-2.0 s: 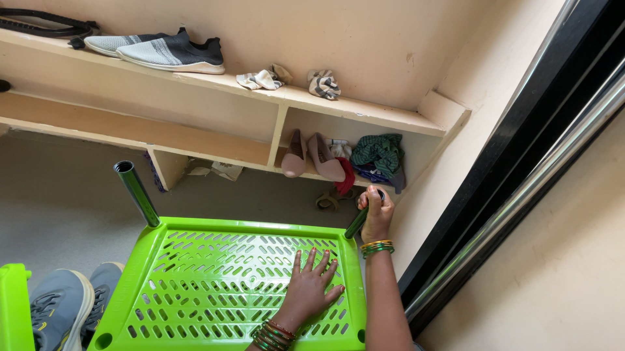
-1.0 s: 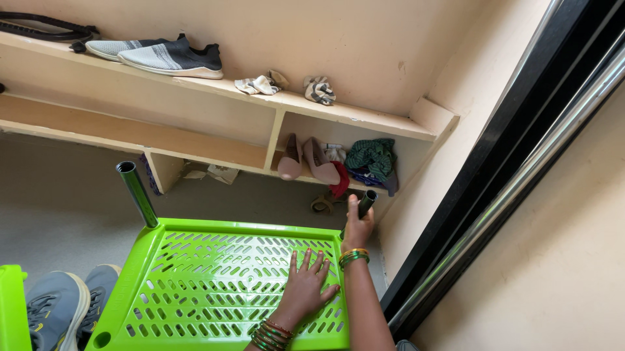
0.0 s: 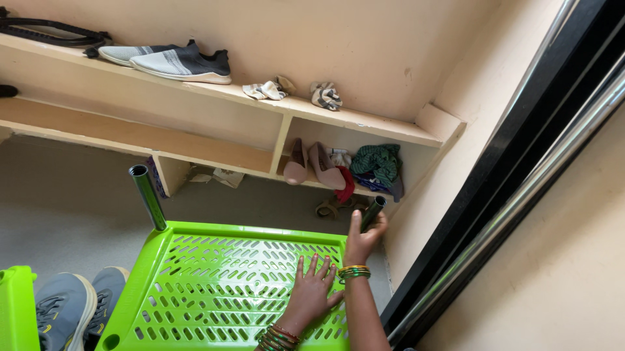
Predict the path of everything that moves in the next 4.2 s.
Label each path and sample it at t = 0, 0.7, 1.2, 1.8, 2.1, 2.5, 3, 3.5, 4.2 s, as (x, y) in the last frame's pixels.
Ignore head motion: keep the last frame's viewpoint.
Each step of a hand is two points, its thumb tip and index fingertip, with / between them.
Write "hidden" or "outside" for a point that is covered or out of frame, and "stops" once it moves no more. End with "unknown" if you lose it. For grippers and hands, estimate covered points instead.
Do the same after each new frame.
left hand: (344, 293)/(333, 265) (344, 290)/(333, 263) (338, 295)/(332, 266) (344, 291)/(333, 263) (343, 290)/(333, 263) (340, 291)/(333, 265) (321, 285)/(328, 263) (285, 304)/(293, 277) (224, 323)/(231, 296)
right hand: (358, 212)/(375, 210) (363, 202)/(369, 208) (356, 208)/(359, 213) (351, 219)/(355, 222) (349, 219)/(356, 222) (331, 262)/(354, 238) (319, 286)/(330, 260) (287, 304)/(295, 272) (232, 318)/(234, 287)

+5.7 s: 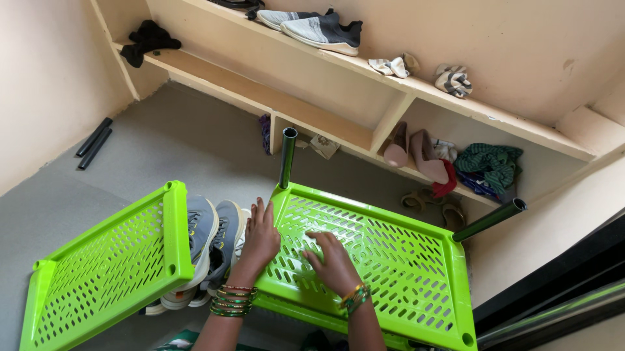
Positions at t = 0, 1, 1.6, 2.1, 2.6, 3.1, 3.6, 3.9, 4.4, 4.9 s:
left hand: (275, 227)/(268, 200) (276, 231)/(277, 204) (285, 230)/(277, 206) (284, 230)/(279, 207) (276, 233)/(278, 205) (280, 232)/(278, 203) (282, 235)/(286, 211) stops
right hand: (304, 253)/(308, 236) (281, 162)/(290, 163) (285, 129)/(292, 134) (299, 133)/(291, 142) (295, 133)/(296, 146) (303, 132)/(288, 141) (284, 146)/(285, 154) (282, 152)/(285, 159) (282, 159)/(289, 160) (284, 164)/(288, 159)

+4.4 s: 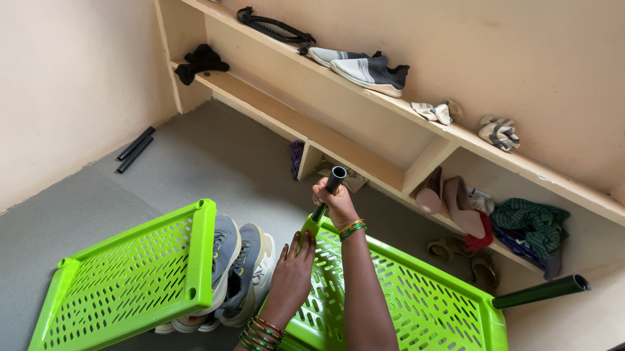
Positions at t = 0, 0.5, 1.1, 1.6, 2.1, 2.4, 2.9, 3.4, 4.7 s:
left hand: (300, 266)/(309, 238) (299, 267)/(309, 237) (295, 263)/(303, 237) (297, 265)/(297, 248) (304, 339)/(303, 297) outside/(311, 313) outside outside (154, 348)/(147, 334)
right hand: (315, 188)/(322, 190) (316, 193)/(321, 188) (308, 266)/(318, 237) outside/(358, 340) outside/(360, 345) outside/(363, 347) outside/(334, 349) outside outside/(199, 316)

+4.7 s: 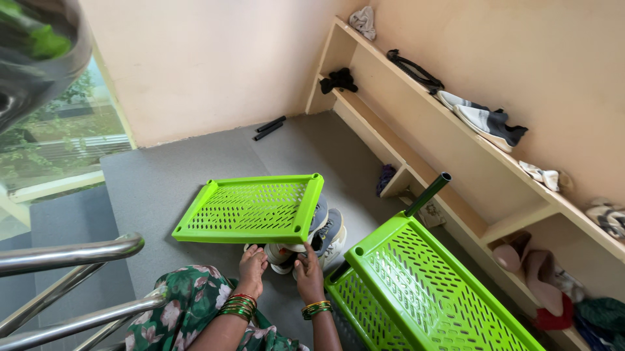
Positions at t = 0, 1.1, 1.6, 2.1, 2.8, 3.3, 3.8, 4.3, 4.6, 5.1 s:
green perforated plastic shelf: (252, 208) (249, 211) (252, 218) (253, 196) (292, 188) (332, 204) (380, 239) (405, 261) (414, 261) (427, 271)
left hand: (263, 252)/(257, 243) (246, 235)/(250, 235) (249, 233)/(249, 229) (268, 232)/(267, 220) (275, 231)/(293, 218) (288, 241)/(321, 227) (353, 285)/(366, 281) (379, 302)/(396, 287) (393, 311)/(406, 297) (404, 318)/(418, 306)
right hand: (295, 260)/(306, 239) (302, 250)/(309, 240) (300, 247)/(299, 244) (327, 255)/(329, 248) (373, 268)/(373, 247) (428, 310)/(424, 283) outside/(478, 345) outside outside outside

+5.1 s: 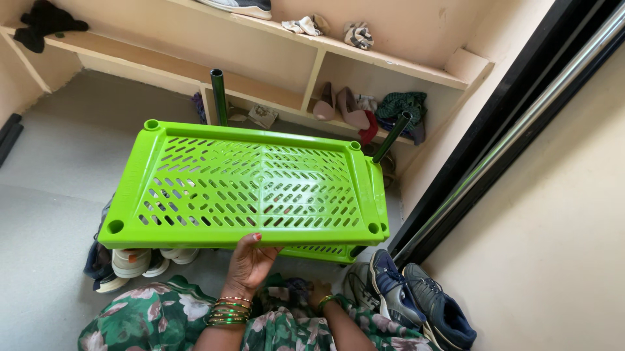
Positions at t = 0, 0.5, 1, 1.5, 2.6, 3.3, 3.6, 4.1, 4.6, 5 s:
green perforated plastic shelf: (250, 183) (266, 186) (276, 185) (278, 187) (283, 193) (292, 183) stops
purple patterned cloth: (296, 292) (302, 292) (329, 286) (331, 198) (296, 224) (292, 212) (274, 205) (328, 209) (275, 208) (337, 205)
left hand: (259, 235)/(269, 215) (273, 233)/(281, 217) (282, 228)/(289, 219) (283, 221)/(297, 225) (194, 221)/(178, 222) (208, 214)/(183, 207) (254, 239)/(244, 198) (261, 232)/(270, 205) (256, 228)/(269, 200) (260, 231)/(267, 200)
right hand: (305, 291)/(308, 279) (302, 305)/(306, 293) (336, 278)/(334, 270) (327, 218)/(337, 200) (313, 245)/(321, 218) (306, 234)/(314, 215) (275, 232)/(285, 212) (344, 223)/(354, 213) (278, 237)/(271, 214) (351, 227)/(355, 206)

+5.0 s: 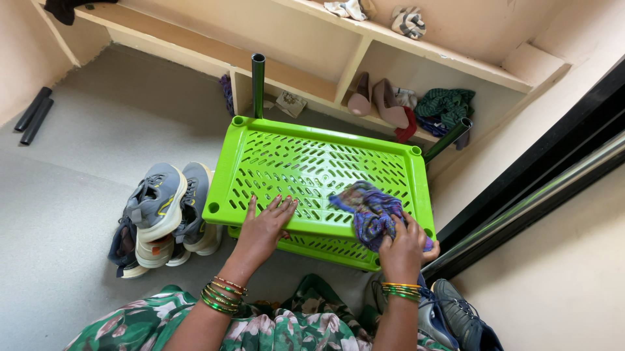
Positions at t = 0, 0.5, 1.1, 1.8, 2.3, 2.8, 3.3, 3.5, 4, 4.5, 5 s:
purple patterned cloth: (376, 214) (310, 212) (324, 208) (249, 218) (304, 220) (264, 214) (296, 219) (260, 212) (311, 210) (314, 216) (357, 221)
left hand: (285, 234)/(296, 201) (281, 231)/(296, 205) (301, 247)/(302, 196) (224, 222)/(238, 191) (293, 240)/(318, 213) (256, 237)/(260, 189) (278, 238)/(299, 206) (245, 217)/(257, 195) (293, 240)/(312, 208) (297, 234)/(301, 191) (274, 238)/(286, 200)
right hand: (385, 238)/(392, 216) (313, 244)/(310, 218) (315, 236)/(337, 206) (326, 239)/(341, 207) (342, 243)/(337, 208) (329, 237)/(337, 206) (335, 240)/(337, 207) (329, 237)/(338, 207) (324, 246)/(335, 214) (318, 243)/(315, 214) (364, 245)/(359, 217)

